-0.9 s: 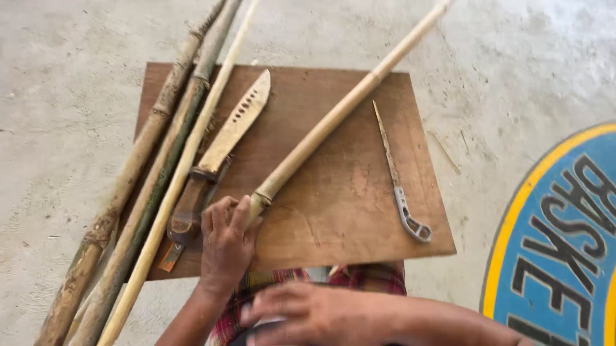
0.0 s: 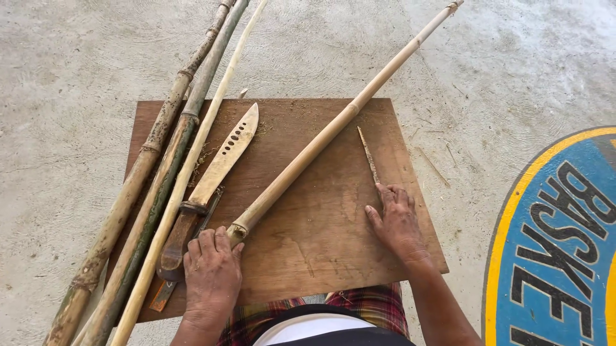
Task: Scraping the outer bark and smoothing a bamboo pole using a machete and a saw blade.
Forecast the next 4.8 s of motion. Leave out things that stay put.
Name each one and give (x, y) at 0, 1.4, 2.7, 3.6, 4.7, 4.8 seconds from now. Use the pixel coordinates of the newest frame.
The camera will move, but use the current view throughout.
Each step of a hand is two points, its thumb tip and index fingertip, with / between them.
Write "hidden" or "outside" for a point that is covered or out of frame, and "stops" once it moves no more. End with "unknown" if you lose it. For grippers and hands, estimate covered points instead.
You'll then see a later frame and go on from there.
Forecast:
smooth tan bamboo pole: (335, 127) (323, 133) (328, 138) (326, 138) stops
thin pale peeled stick: (192, 160) (193, 165) (302, 135) (309, 130) (308, 135) (298, 129)
left hand: (242, 247)/(220, 228) (143, 322)/(130, 285) (270, 173)/(264, 182) (286, 157)/(279, 161) (289, 159)/(283, 156) (281, 157)/(279, 160)
right hand: (367, 208)/(382, 182) (249, 231)/(242, 203) (251, 228)/(257, 193) (248, 228)/(254, 191) (249, 228)/(254, 198) (249, 227)/(253, 196)

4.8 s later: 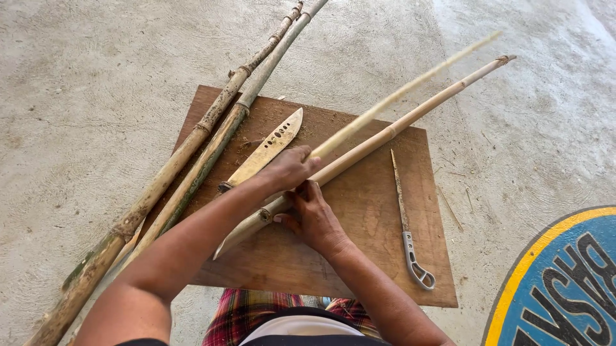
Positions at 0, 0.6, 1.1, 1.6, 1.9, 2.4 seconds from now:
smooth tan bamboo pole: (360, 153) (364, 153) (369, 148) (365, 158) (362, 161) (368, 137)
thin pale peeled stick: (337, 140) (236, 141) (236, 149) stops
left hand: (317, 161)/(313, 165) (198, 199)/(186, 191) (255, 226)/(238, 201) (275, 236)/(263, 219) (272, 248)/(259, 226) (265, 275)/(249, 243)
right hand: (276, 218)/(286, 191) (277, 222)/(285, 196) (276, 218)/(285, 191) (343, 183)/(350, 176) (333, 184)/(330, 179) (328, 165)/(327, 162)

